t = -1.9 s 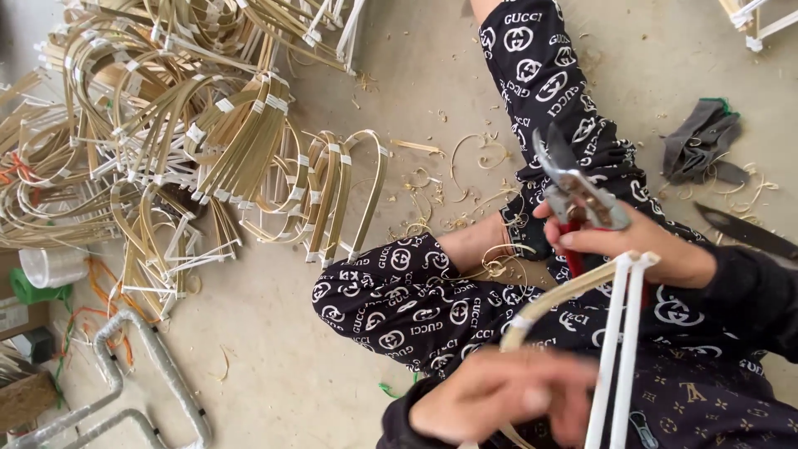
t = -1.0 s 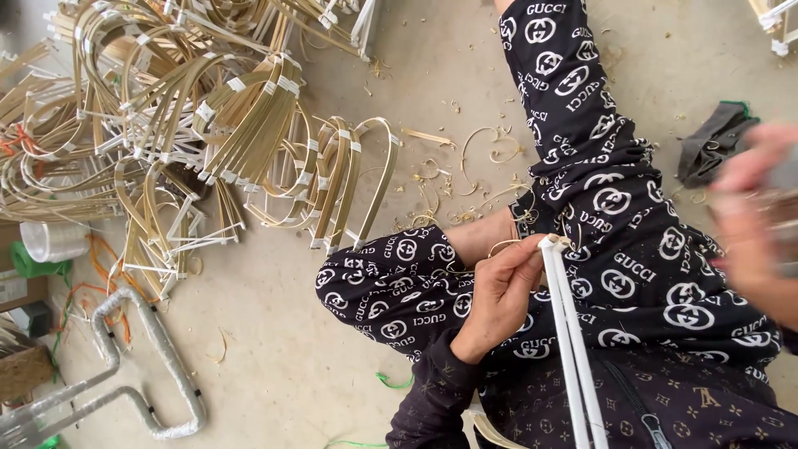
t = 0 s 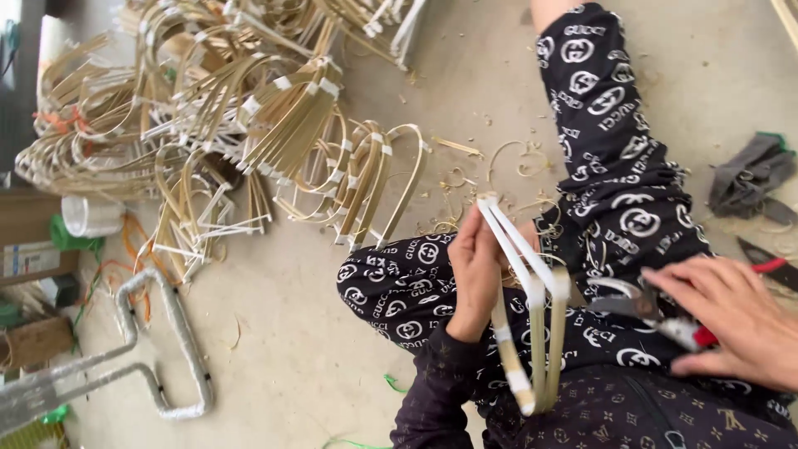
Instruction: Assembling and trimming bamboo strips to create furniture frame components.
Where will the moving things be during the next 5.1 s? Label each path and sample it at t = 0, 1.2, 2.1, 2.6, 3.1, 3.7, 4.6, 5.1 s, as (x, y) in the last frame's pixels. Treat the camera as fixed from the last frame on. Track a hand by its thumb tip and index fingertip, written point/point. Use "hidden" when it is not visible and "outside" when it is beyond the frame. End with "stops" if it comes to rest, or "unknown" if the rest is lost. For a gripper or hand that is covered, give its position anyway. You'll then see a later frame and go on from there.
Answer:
red-handled pruning shears: (661, 314) (675, 293) (675, 293) (664, 306) (706, 262) (649, 283) (633, 284) (600, 269)
taped U-shaped bamboo frame: (524, 306) outside hidden hidden hidden hidden hidden hidden
taped U-shaped bamboo frame: (399, 181) (590, 224) (544, 231) (488, 291) (563, 363) (574, 370) (543, 374) (517, 381)
left hand: (489, 221)/(494, 199) (553, 299)/(571, 304) (479, 204)/(483, 177) (487, 215)/(499, 192) (569, 261)/(586, 246) (584, 277)/(601, 269) (577, 290)/(596, 270) (547, 285)/(563, 274)
right hand: (670, 354)/(655, 262) (693, 153)/(638, 143) (626, 318)/(620, 279) (686, 350)/(654, 261) (688, 284)/(663, 236) (656, 311)/(632, 268) (648, 301)/(616, 232) (608, 268)/(587, 239)

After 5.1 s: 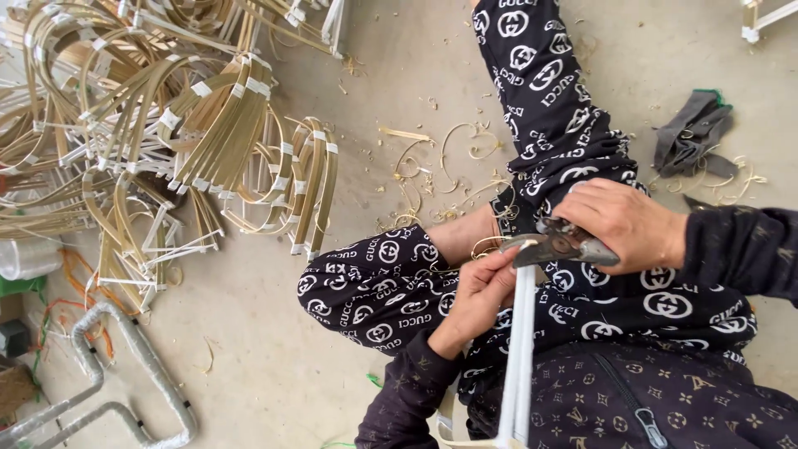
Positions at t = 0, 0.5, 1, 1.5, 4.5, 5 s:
red-handled pruning shears: (571, 246) (587, 170) (551, 208) (636, 244) hidden hidden
taped U-shaped bamboo frame: (499, 368) (459, 247) (488, 303) (525, 360) (383, 142) (384, 140)
left hand: (520, 268)/(535, 253) (378, 254)/(359, 218) (482, 261)/(480, 215) (510, 256)/(520, 231) (418, 198)/(415, 191) (402, 205)/(402, 196)
right hand: (579, 243)/(556, 217) (571, 220)/(553, 195) (520, 252)/(512, 235) (603, 261)/(589, 233) unknown

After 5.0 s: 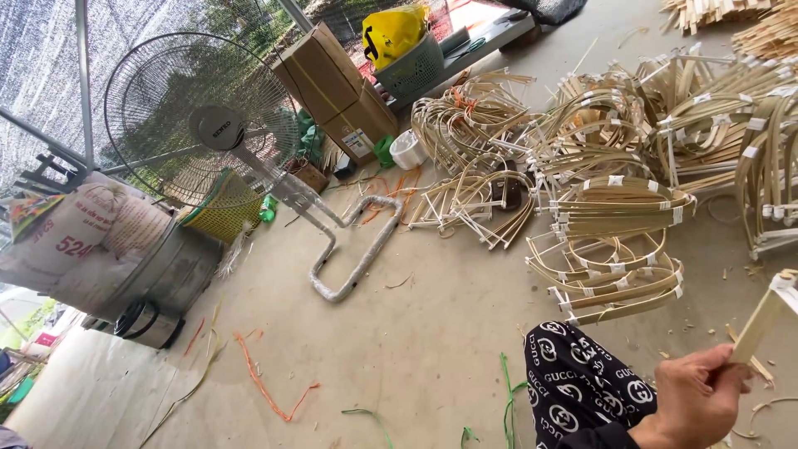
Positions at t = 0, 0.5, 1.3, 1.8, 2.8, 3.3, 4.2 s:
taped U-shaped bamboo frame: (771, 324) outside outside outside outside hidden hidden
taped U-shaped bamboo frame: (623, 299) (623, 299) (623, 299) (702, 307) outside outside outside
left hand: (742, 374)/(749, 369) (742, 366)/(774, 356) (645, 283)/(646, 258) (711, 380)/(737, 370) outside outside outside

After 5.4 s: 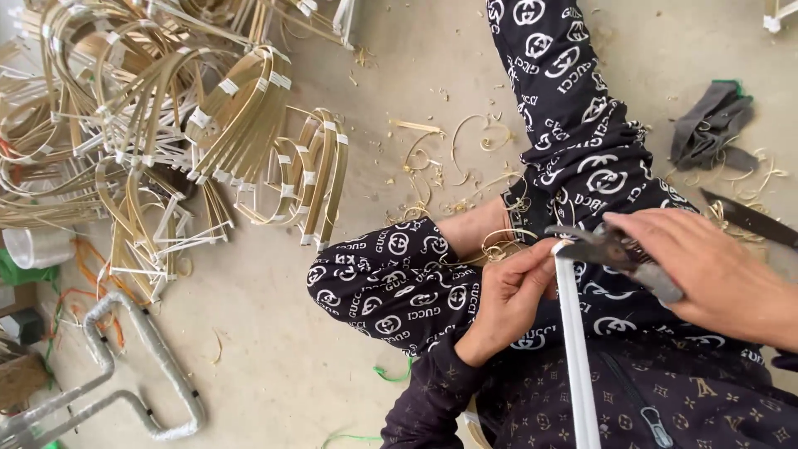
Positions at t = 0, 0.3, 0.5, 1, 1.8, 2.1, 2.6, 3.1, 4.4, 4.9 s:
red-handled pruning shears: (626, 254) (616, 268) (611, 261) (588, 257) (582, 208) (607, 237) (639, 261) (615, 268) (629, 294) (631, 286)
taped U-shaped bamboo frame: (555, 362) (539, 369) (552, 373) (509, 375) (526, 347) (534, 370) (544, 374) (557, 378) (469, 251) (512, 141)
left hand: (554, 262)/(568, 242) (556, 275)/(572, 256) (555, 275)/(572, 255) (535, 285)/(552, 272) (524, 287)/(528, 244) (546, 269)/(551, 251) (534, 266)/(547, 247) (543, 267)/(553, 245) (387, 215)/(386, 186) (355, 192)/(360, 184)
right hand: (653, 278)/(617, 210) (631, 281)/(591, 216) (621, 269)/(595, 223) (602, 252)/(585, 227) (555, 257)/(542, 228) (578, 284)/(563, 236) (617, 281)/(609, 244) (619, 287)/(598, 223) (650, 322)/(627, 248) unknown

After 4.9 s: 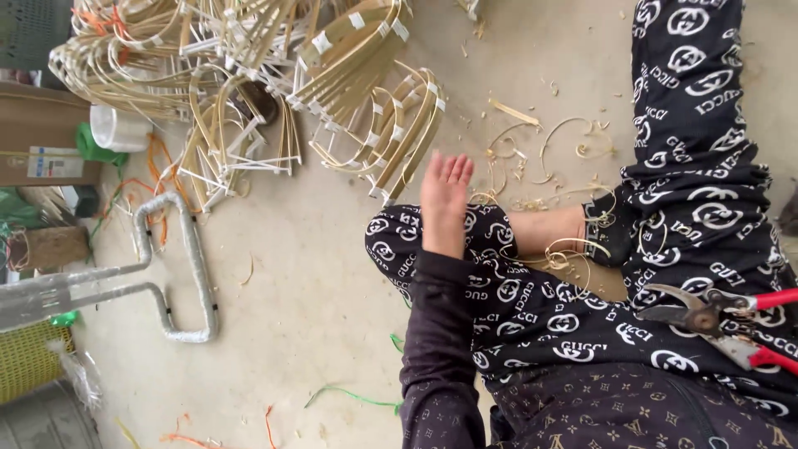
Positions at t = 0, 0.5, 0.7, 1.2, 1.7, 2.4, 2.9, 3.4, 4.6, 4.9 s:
red-handled pruning shears: (717, 319) (717, 319) (711, 322) (781, 273) (796, 253) (717, 269) (790, 308) (759, 308) (718, 305) (687, 291)
taped U-shaped bamboo frame: (674, 131) outside outside hidden hidden hidden hidden hidden hidden hidden
taped U-shaped bamboo frame: (411, 137) (525, 178) (523, 193) (553, 178) (515, 302) (624, 380) (611, 375) (607, 377) (590, 385) (588, 382)
left hand: (437, 158)/(440, 153) (474, 153)/(491, 144) (549, 198)/(560, 171) (547, 212)/(523, 177) (563, 214)/(579, 196) (628, 268)/(640, 260) (621, 275)/(635, 267) (618, 282)/(636, 267) (628, 307)/(651, 297) (615, 294)/(637, 290)

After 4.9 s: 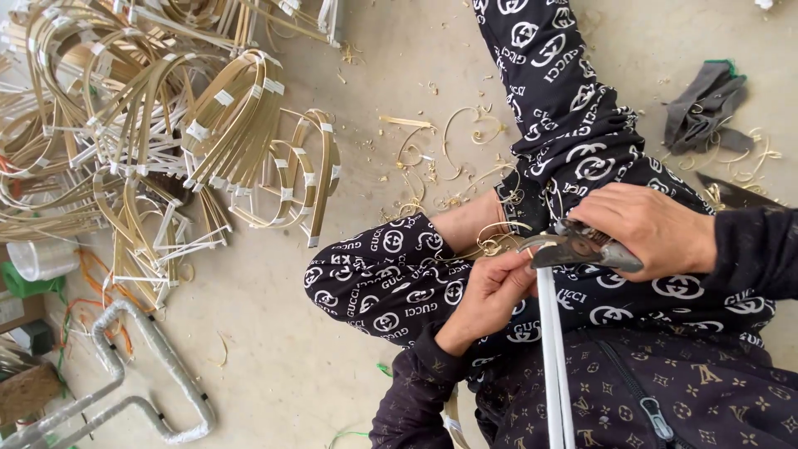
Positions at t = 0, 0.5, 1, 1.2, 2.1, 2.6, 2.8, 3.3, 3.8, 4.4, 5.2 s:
red-handled pruning shears: (589, 249) (625, 173) (580, 213) (629, 229) (619, 257) (612, 264) (603, 252) (638, 269) (632, 278) stops
taped U-shaped bamboo frame: (530, 368) (505, 253) (528, 340) (535, 356) (537, 366) (546, 373) (541, 372) (402, 314) (509, 323) (469, 159) (479, 168)
left hand: (535, 269)/(554, 257) (415, 278)/(400, 230) (545, 248)/(547, 218) (539, 249)/(549, 228) (542, 268)/(554, 249) (555, 277)/(567, 258) (548, 271)/(561, 253) (436, 221)/(448, 208) (502, 229)/(507, 197) (369, 223)/(353, 194) (444, 313)/(417, 282)
right hand: (605, 249)/(579, 218) (592, 227)/(569, 189) (564, 263)/(544, 227) (605, 256)/(595, 214) (630, 272)/(594, 210) (617, 269)/(577, 222) (611, 251)/(591, 222) (648, 314)/(626, 227) (564, 202)/(552, 185) (564, 226)/(535, 174) (580, 194)/(546, 162)

